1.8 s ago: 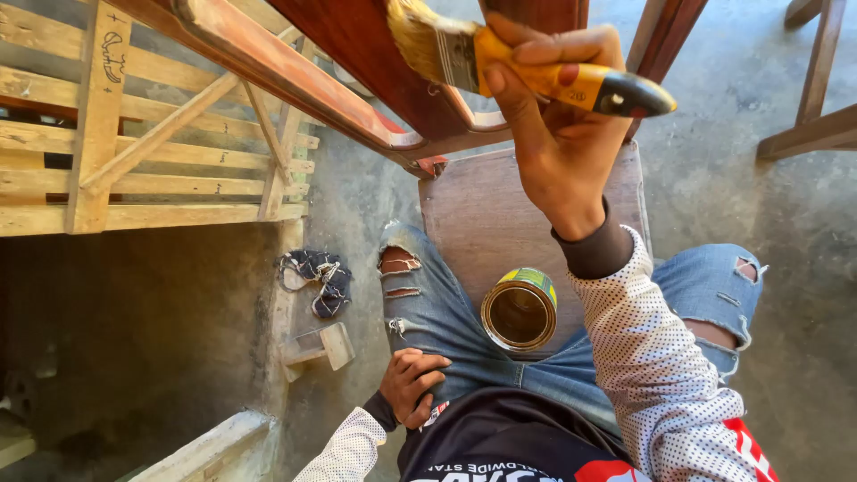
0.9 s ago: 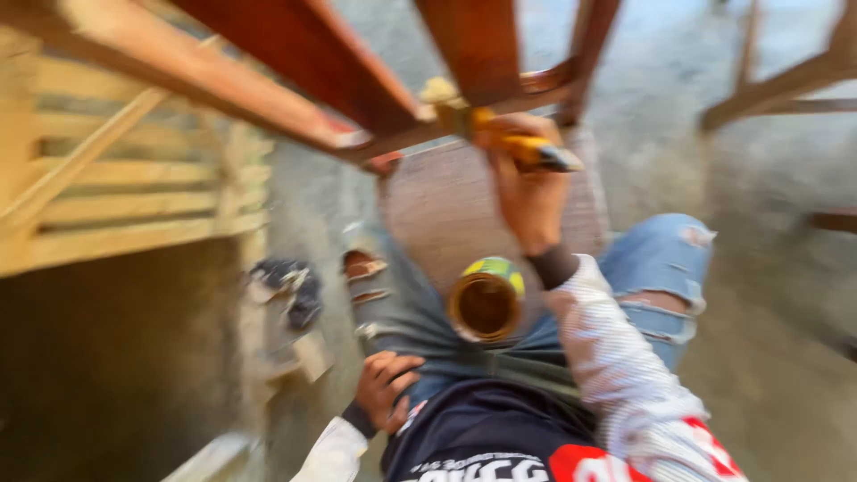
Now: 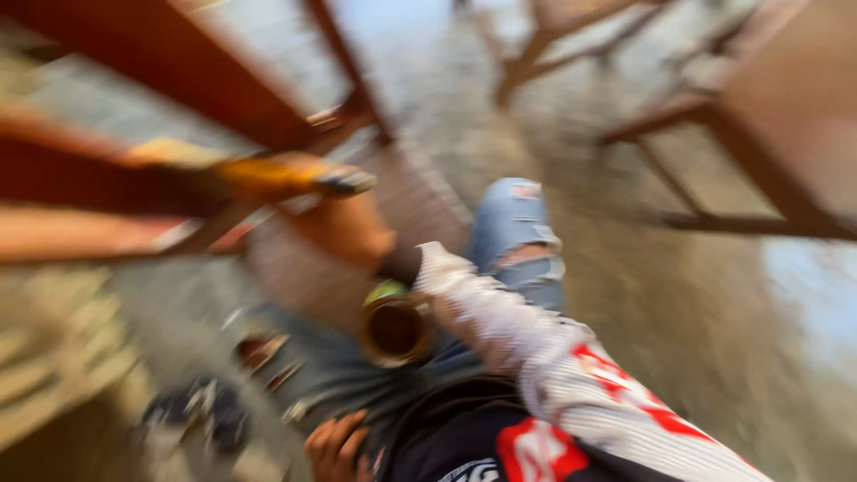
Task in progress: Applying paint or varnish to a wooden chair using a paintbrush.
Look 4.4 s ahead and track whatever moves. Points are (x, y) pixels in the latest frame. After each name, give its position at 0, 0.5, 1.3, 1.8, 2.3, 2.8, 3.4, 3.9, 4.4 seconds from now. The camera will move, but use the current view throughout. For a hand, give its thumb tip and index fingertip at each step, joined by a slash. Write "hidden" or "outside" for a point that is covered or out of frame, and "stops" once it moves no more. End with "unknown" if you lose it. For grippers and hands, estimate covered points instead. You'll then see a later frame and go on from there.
paintbrush with yellow and black handle: (248, 174) (287, 148) (217, 95) (225, 129) (467, 212) (466, 234) (432, 317) (422, 298) (424, 295)
left hand: (379, 451)/(376, 424) (384, 451)/(381, 426) (380, 449)/(379, 423) (374, 454)/(373, 428) (383, 434)/(381, 409) (392, 438)/(391, 412) (391, 434)/(396, 404) stops
right hand: (272, 207)/(267, 176) (271, 178)/(265, 145) (197, 140)/(199, 129) (197, 159)/(207, 156) (469, 204)/(462, 198) (463, 244)/(459, 223) (417, 321)/(439, 326) (411, 302)/(437, 307) (414, 300)/(440, 307)

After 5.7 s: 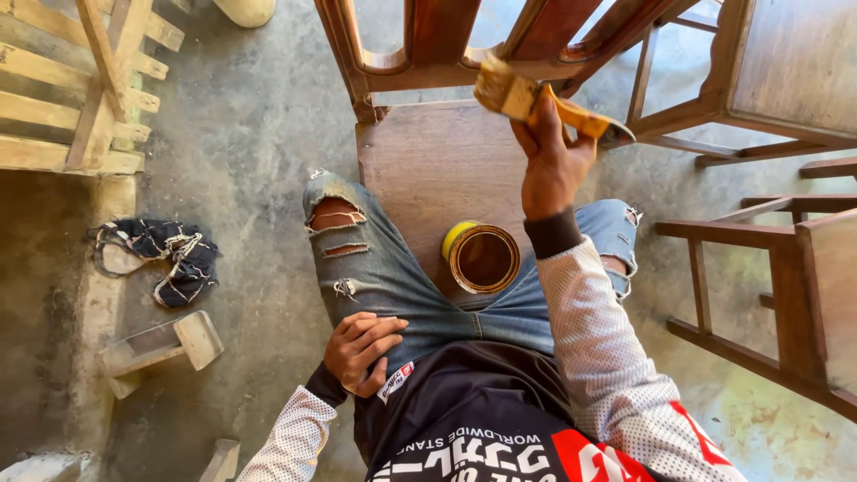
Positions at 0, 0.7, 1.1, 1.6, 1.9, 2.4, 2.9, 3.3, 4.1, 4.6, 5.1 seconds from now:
paintbrush with yellow and black handle: (546, 104) (527, 94) (499, 112) (512, 115) (534, 111) (494, 113) (541, 56) (514, 63) (557, 42) (516, 55) (539, 55)
right hand: (552, 109)/(563, 106) (514, 92)/(541, 92) (491, 111)/(502, 111) (504, 113)/(520, 108) (516, 112)/(524, 104) (490, 118)/(487, 111) (528, 56)/(538, 31) (509, 58)/(510, 30) (527, 36)/(549, 13) (507, 55)/(510, 31) (522, 52)/(531, 28)

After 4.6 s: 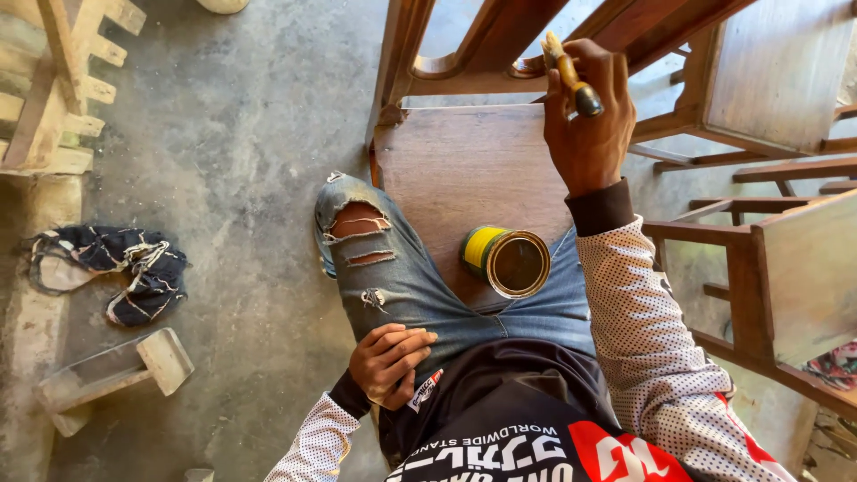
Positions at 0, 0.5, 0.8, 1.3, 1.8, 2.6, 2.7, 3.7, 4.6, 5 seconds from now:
paintbrush with yellow and black handle: (568, 72) (588, 74) (597, 81) (544, 121) (558, 133) (541, 132) (557, 130) (756, 45) (649, 35) (604, 87)
right hand: (556, 71)/(568, 49) (568, 69)/(588, 48) (578, 73)/(601, 59) (534, 131)/(540, 120) (543, 141)/(550, 132) (522, 134)/(530, 135) (534, 133)/(542, 135) (711, 26)/(714, 43) (646, 53)/(639, 43) (592, 94)/(584, 90)

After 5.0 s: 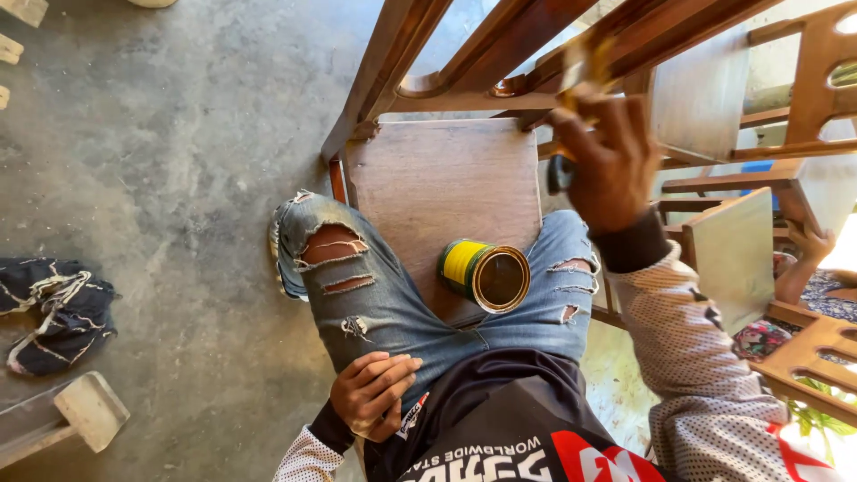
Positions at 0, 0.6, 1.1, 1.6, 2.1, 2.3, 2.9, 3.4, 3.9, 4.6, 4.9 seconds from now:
paintbrush with yellow and black handle: (576, 107) (635, 99) (683, 100) (587, 188) (588, 254) (563, 277) (546, 270) (538, 265) (534, 267) (536, 269) (573, 270)
left hand: (400, 400)/(415, 379) (399, 401)/(414, 380) (399, 401)/(415, 379) (399, 385)/(412, 373) (399, 391)/(411, 365) (402, 382)/(416, 358) (420, 386)/(430, 359) (421, 386)/(431, 361) (422, 385)/(433, 359) stops
right hand: (563, 113)/(558, 109) (610, 98)/(605, 91) (658, 86)/(660, 99) (575, 180)/(587, 176) (586, 255)/(578, 247) (562, 281)/(557, 272) (534, 272)/(544, 284) (527, 265)/(538, 278) (521, 266)/(538, 281) (524, 267)/(542, 284) (580, 265)/(567, 266)

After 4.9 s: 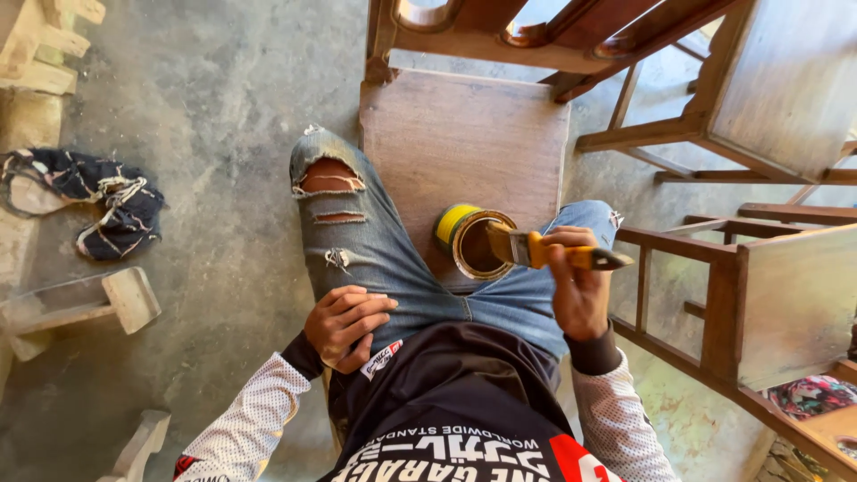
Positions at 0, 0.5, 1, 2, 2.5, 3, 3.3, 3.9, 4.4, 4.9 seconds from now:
paintbrush with yellow and black handle: (546, 250) (668, 161) outside outside outside (482, 75) (515, 57) (509, 66) (524, 45) outside
left hand: (372, 337)/(391, 317) (365, 334)/(382, 314) (350, 331)/(368, 310) (353, 326)/(371, 307) (349, 329)/(368, 310) (348, 330)/(365, 314) (347, 333)/(365, 315) (347, 336)/(366, 319) (345, 338)/(363, 322) (344, 343)/(365, 320)
right hand: (554, 245)/(542, 246) (658, 171)/(684, 157) outside outside outside (480, 77)/(460, 53) (513, 56)/(502, 27) (510, 78)/(502, 58) (524, 57)/(514, 39) outside

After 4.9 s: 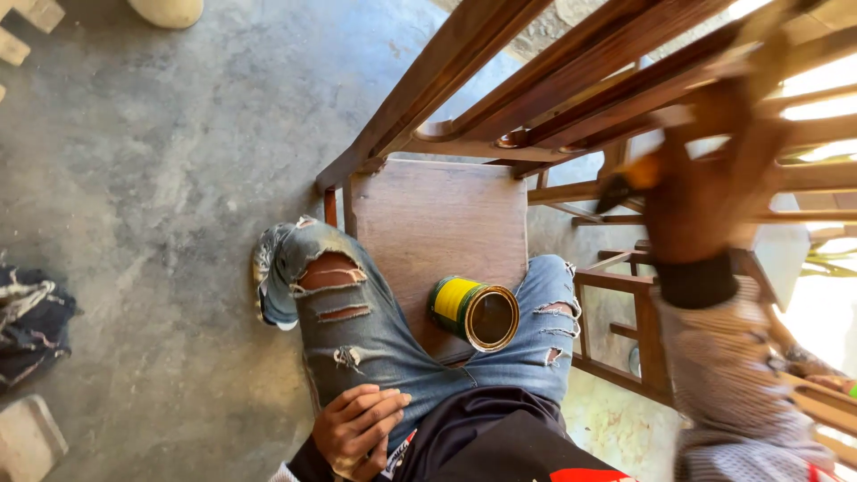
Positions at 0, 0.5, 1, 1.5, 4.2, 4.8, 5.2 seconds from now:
paintbrush with yellow and black handle: (690, 114) (610, 126) (551, 156) (674, 109) (593, 307) (594, 290) (601, 296)
left hand: (388, 445)/(404, 415) (391, 430)/(405, 416) (394, 436)/(409, 410) (389, 431)/(403, 412) (416, 405)/(426, 383) (426, 412)/(447, 387) (463, 417)/(472, 395)
right hand: (653, 120)/(675, 112) (607, 140)/(596, 127) (536, 163)/(530, 157) (657, 103)/(652, 101) (605, 317)/(601, 305) (605, 306)/(604, 296) (616, 303)/(614, 294)

